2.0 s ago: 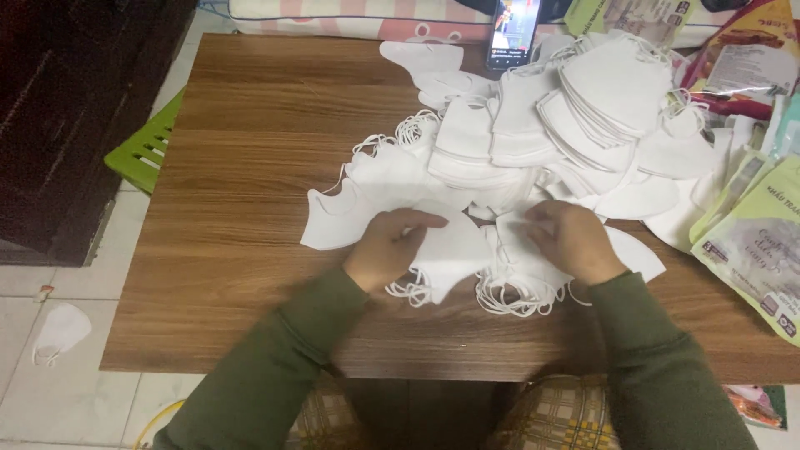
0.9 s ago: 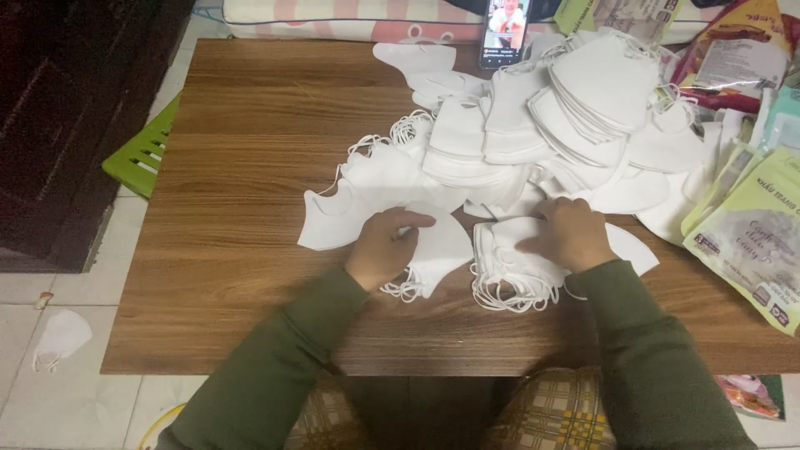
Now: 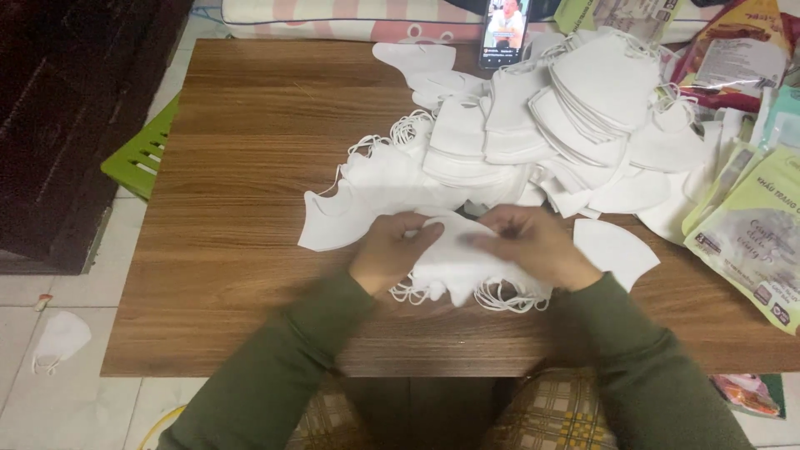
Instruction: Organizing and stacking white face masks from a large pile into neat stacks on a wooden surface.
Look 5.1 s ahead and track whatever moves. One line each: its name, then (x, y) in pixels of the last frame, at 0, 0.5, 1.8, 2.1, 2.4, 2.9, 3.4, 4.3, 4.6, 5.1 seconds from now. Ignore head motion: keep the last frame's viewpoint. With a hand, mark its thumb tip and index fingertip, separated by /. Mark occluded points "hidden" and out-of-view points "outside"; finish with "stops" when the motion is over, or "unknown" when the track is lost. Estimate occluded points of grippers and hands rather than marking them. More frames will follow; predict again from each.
white face mask: hidden (518, 252) (472, 269) (471, 270) (472, 271) hidden hidden hidden hidden hidden
right hand: (477, 238)/(476, 233) (513, 251)/(524, 213) (474, 241)/(475, 236) (470, 244)/(470, 237) (470, 244)/(469, 237) (514, 229)/(515, 217) (516, 248)/(523, 226) (523, 245)/(529, 229) (532, 233)/(529, 220) (541, 230)/(534, 226)

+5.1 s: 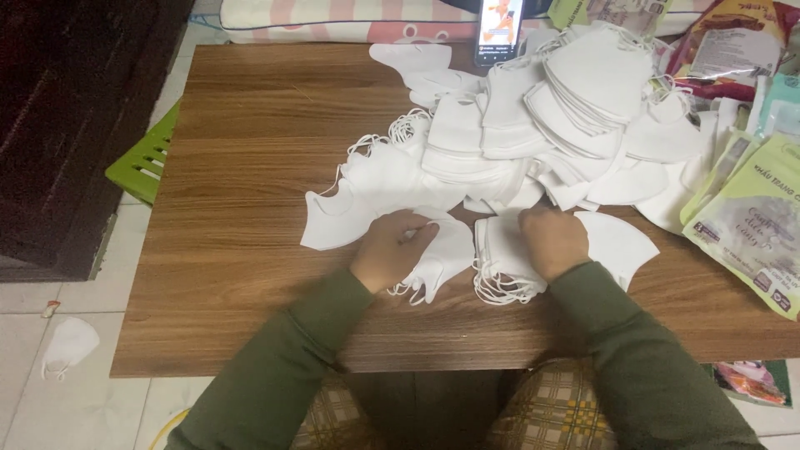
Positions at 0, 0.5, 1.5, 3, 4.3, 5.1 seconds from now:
stack of white face masks: (441, 252) (433, 246) (432, 258) (428, 243) (447, 258) (441, 254)
white face mask: (510, 246) (514, 238) (463, 261) hidden hidden hidden
white face mask: hidden hidden hidden (507, 243) (452, 256) hidden
left hand: (437, 228)/(433, 223) (424, 216)/(423, 214) (444, 223)/(444, 227) (418, 209)/(417, 210) (439, 224)/(437, 224) (428, 218)/(428, 220)
right hand: (540, 227)/(533, 224) (533, 211)/(532, 197) (468, 231)/(470, 229) (522, 220)/(517, 210) (512, 241)/(515, 215) (530, 216)/(526, 206)

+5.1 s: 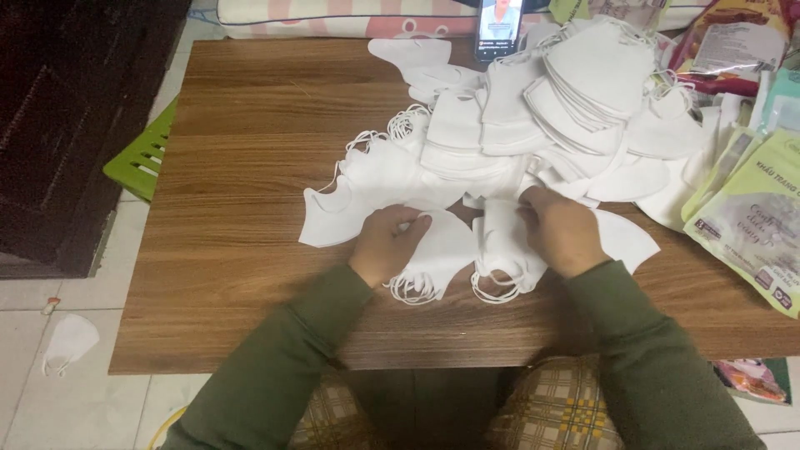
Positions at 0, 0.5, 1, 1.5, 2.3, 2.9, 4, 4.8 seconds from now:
stack of white face masks: (440, 252) (440, 251) (439, 251) (440, 250) (441, 250) (428, 253) (447, 256) (455, 262)
stack of white face masks: (510, 254) (515, 256) (510, 262) (512, 268) (527, 255) (536, 268) stops
white face mask: hidden hidden hidden hidden (530, 249) (482, 256) (451, 253) hidden
left hand: (426, 216)/(427, 218) (424, 216)/(424, 216) (427, 216)/(424, 216) (426, 217)/(426, 217) (428, 215)/(425, 215) (432, 211)/(429, 213) (441, 221)/(437, 219) (452, 230)/(447, 231)
right hand: (529, 214)/(526, 204) (527, 228)/(523, 205) (507, 235)/(516, 220) (504, 254)/(517, 225) (547, 225)/(545, 214) (492, 230)/(486, 223) (517, 221)/(520, 211) (527, 245)/(549, 196)

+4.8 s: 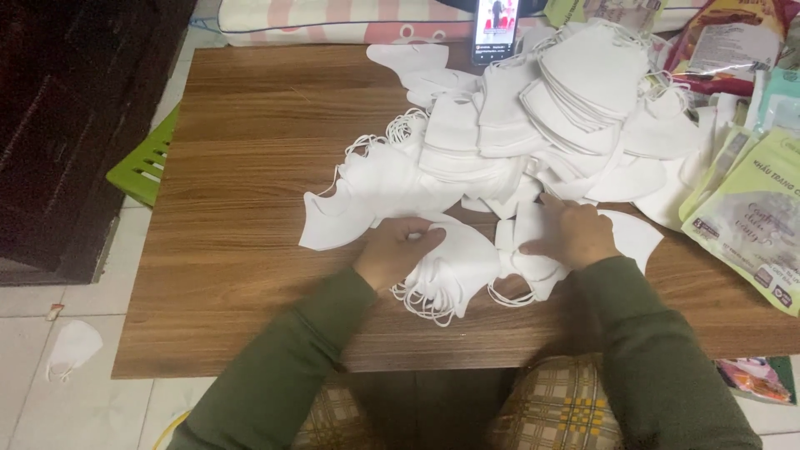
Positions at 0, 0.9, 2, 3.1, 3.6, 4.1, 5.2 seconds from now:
stack of white face masks: (452, 265) (436, 263) (453, 257) (442, 249) (440, 246) (429, 244) (442, 252)
white face mask: (535, 244) (481, 261) (458, 253) hidden hidden hidden hidden
white face mask: hidden hidden hidden hidden (524, 249) (499, 238) (446, 249)
left hand: (450, 234)/(444, 235) (443, 223)/(440, 222) (447, 225)/(446, 217) (424, 236)/(441, 227) (421, 236)/(436, 225) (429, 220)/(429, 217) (430, 220)/(420, 220)
right hand: (525, 248)/(546, 199) (490, 233)/(481, 227) (453, 263)/(467, 213) (526, 246)/(530, 226) (539, 228)/(532, 221) (521, 207)/(517, 200) (534, 215)/(531, 206)

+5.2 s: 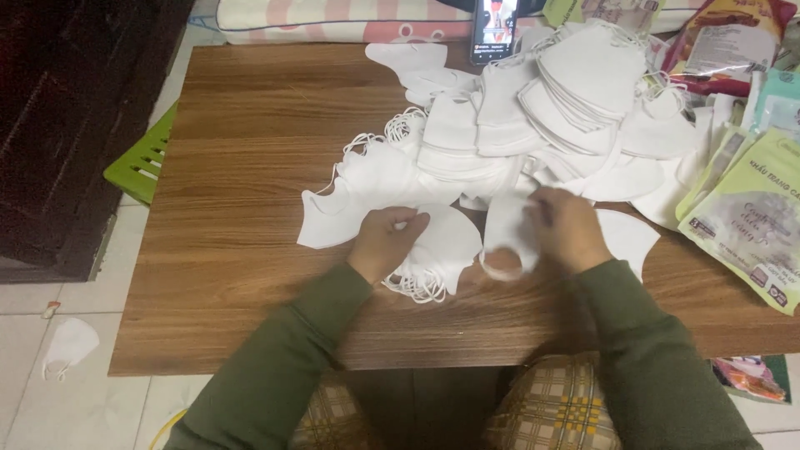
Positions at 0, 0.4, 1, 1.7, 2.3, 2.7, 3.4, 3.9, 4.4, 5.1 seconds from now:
stack of white face masks: (441, 249) (426, 245) (438, 260) (398, 193) (423, 222) (434, 243) (436, 245) (437, 264) (443, 270) (448, 257)
small stack of white face masks: hidden hidden hidden (424, 265) (538, 267) (545, 264) (550, 271) stops
white face mask: (512, 230) (488, 234) (470, 259) hidden hidden hidden hidden hidden hidden hidden
white face mask: hidden hidden hidden hidden hidden hidden (529, 236) (475, 267) (469, 272) hidden
left hand: (429, 217)/(419, 217) (425, 214)/(418, 212) (443, 224)/(445, 227) (355, 170)/(369, 171) (395, 194)/(400, 195) (420, 208)/(418, 209) (429, 214)/(423, 213) (455, 230)/(448, 230) (457, 236)/(448, 234) (445, 229)/(436, 226)
right hand: (534, 212)/(531, 203) (516, 206)/(513, 196) (480, 232)/(477, 233) (425, 235)/(425, 222) (537, 259)/(546, 252) (540, 255)/(551, 224) (537, 212)/(535, 202) (476, 239)/(475, 231) (469, 244)/(470, 239) (548, 239)/(548, 225)

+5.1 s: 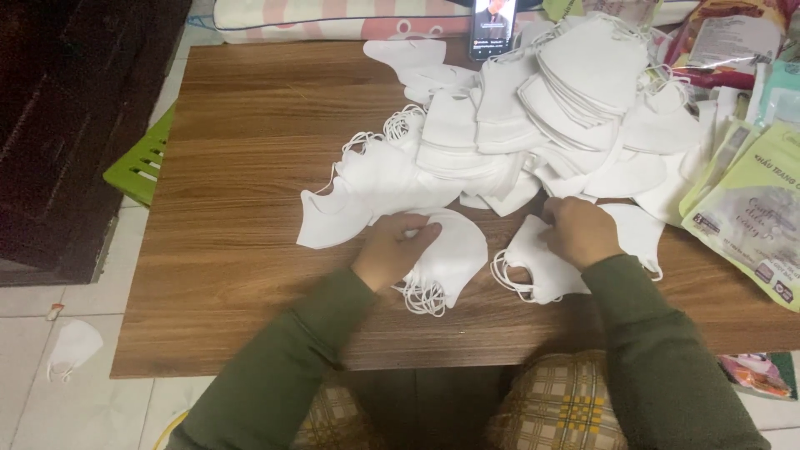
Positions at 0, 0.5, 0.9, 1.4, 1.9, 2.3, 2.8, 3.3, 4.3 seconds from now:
stack of white face masks: (448, 256) (436, 253) (444, 268) (457, 262) (455, 260) (454, 260) (448, 255) (440, 262) (463, 265)
small stack of white face masks: (550, 265) (550, 265) (550, 265) (550, 265) (550, 265) (550, 265) (550, 265) (543, 260) (535, 255)
white face mask: (545, 256) (501, 266) (476, 273) (462, 260) hidden hidden hidden hidden hidden
white face mask: hidden hidden hidden hidden (544, 260) (539, 255) (528, 213) (477, 265) (469, 262)
left hand: (444, 227)/(435, 225) (445, 222)/(431, 219) (448, 228)/(442, 230) (446, 226)/(435, 226) (446, 225)/(434, 225) (447, 227)/(433, 225) (434, 215)/(425, 216) (442, 224)/(432, 224) (455, 232)/(446, 232)
right hand: (549, 237)/(549, 223) (500, 233)/(498, 222) (470, 241)/(473, 234) (533, 233)/(538, 221) (552, 244)/(553, 228) (554, 233)/(548, 224) (558, 192)/(557, 184) (492, 231)/(483, 225) (529, 243)/(538, 222)

